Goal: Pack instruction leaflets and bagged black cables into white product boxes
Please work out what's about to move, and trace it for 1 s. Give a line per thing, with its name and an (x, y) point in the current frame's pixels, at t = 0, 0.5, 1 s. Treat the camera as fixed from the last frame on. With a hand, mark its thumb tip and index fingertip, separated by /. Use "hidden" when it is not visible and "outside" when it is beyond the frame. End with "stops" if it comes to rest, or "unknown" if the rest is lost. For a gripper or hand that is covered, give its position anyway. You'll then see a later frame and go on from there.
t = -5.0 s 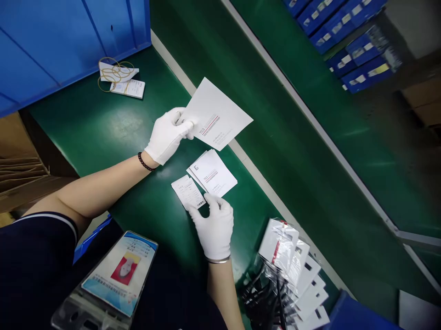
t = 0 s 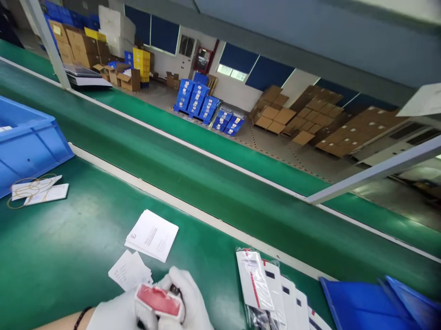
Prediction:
bagged white device with black cable: (160, 303) (194, 274) (218, 253)

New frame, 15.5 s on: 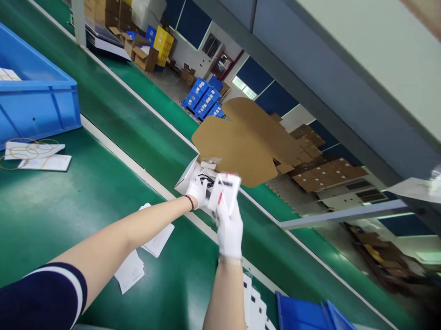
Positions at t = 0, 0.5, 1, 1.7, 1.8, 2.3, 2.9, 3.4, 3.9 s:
white instruction leaflet: (158, 236) (158, 236) (158, 236) (158, 236) (148, 232) (154, 229) (106, 189) (106, 191) (148, 224)
small white printed card: (130, 271) (130, 271) (130, 271) (130, 271) (130, 271) (130, 271) (123, 262) (132, 266) (148, 239)

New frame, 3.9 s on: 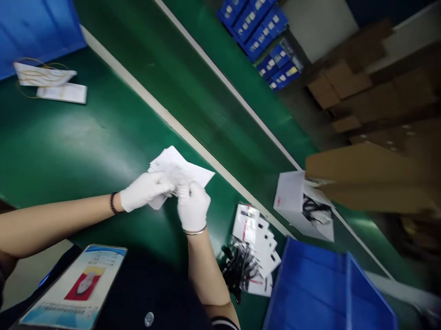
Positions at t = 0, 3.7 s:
bagged white device with black cable: (245, 225) (223, 180)
right hand: (184, 182)/(183, 194) (234, 189)/(213, 180)

